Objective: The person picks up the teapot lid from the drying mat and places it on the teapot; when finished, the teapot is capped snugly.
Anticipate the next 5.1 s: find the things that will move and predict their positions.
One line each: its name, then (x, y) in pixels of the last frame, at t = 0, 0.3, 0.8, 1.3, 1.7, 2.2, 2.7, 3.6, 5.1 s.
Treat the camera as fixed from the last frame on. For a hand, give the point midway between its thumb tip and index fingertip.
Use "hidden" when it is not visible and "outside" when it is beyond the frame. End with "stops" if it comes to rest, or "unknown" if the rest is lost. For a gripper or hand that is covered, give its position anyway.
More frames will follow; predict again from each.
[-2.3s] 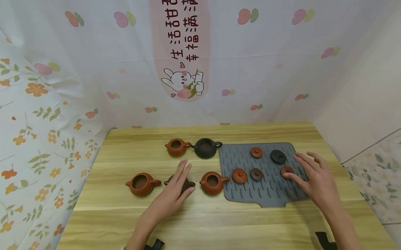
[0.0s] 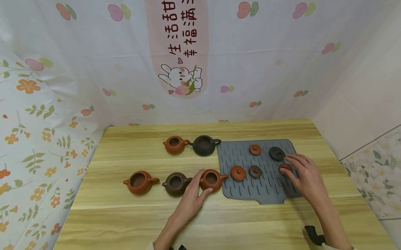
reddish-brown clay teapot lid: (285, 169) (285, 169) (285, 170) (286, 170) (286, 170) (285, 170) (284, 169) (273, 166) (247, 169)
right hand: (287, 166) (289, 167) (291, 169) (292, 171) (291, 172) (291, 172) (290, 171) (278, 167) (252, 170)

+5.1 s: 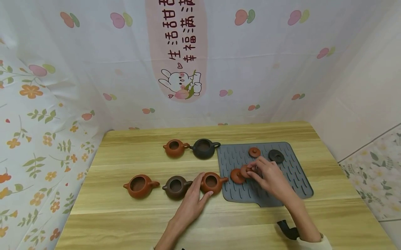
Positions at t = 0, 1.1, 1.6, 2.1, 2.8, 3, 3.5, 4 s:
reddish-brown clay teapot lid: (247, 171) (222, 181) (214, 181) stops
right hand: (251, 172) (225, 182) (219, 182) (215, 182) (215, 181) (215, 181) (215, 181) (226, 175)

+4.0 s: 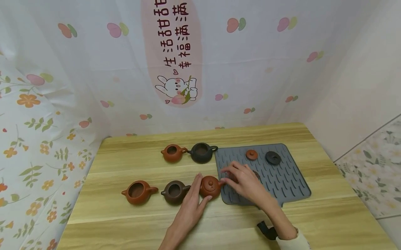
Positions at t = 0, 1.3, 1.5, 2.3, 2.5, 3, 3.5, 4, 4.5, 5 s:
dark brown clay teapot lid: (256, 175) (252, 176) (252, 176) (252, 176) (251, 176) (237, 173) (229, 175) (220, 177) (208, 182) (196, 188)
left hand: (209, 185) (174, 191) stops
right hand: (224, 178) (256, 176) (257, 176) (255, 178) (255, 177) (241, 175) (232, 177) (222, 180) (210, 183) (198, 190)

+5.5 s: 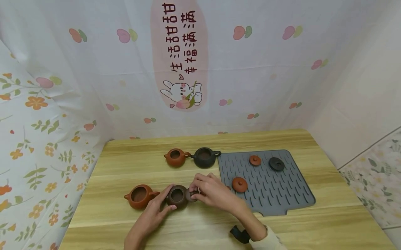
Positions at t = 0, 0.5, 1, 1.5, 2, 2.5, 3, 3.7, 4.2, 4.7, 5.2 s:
dark brown clay teapot lid: (192, 194) (185, 195) (179, 195) stops
left hand: (178, 195) (178, 196) (177, 195) (177, 196) (178, 196) (178, 196) (177, 196) (176, 195) (164, 190) (144, 191) (139, 196)
right hand: (193, 196) (186, 196) (181, 195) (179, 194) (177, 195) (177, 195) (177, 195) (213, 172) (229, 168) (237, 170) (242, 171)

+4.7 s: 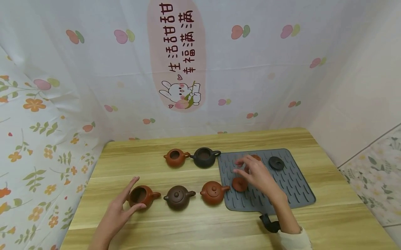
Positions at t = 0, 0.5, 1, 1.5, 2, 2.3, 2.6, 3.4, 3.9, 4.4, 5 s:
orange-red clay teapot lid: (239, 184) (239, 184) (239, 184) (239, 184) (239, 184) (239, 184) (239, 184) (239, 180) (237, 178) (233, 176) (225, 173)
left hand: (143, 192) (139, 197) stops
right hand: (237, 169) (241, 171) (242, 172) (242, 177) (240, 182) (241, 185) (241, 185) (241, 181) (239, 179) (236, 177) (228, 174)

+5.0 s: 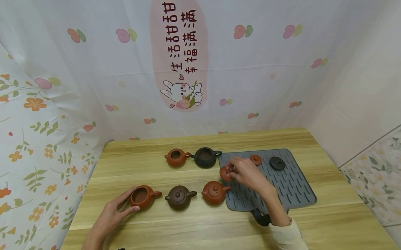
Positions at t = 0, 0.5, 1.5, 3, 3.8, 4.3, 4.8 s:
orange-red clay teapot lid: (227, 173) (219, 173) (205, 175) (172, 186) (151, 189) (142, 193) (140, 195)
right hand: (230, 174) (221, 174) (207, 177) (175, 185) (153, 189) (145, 191) (142, 193)

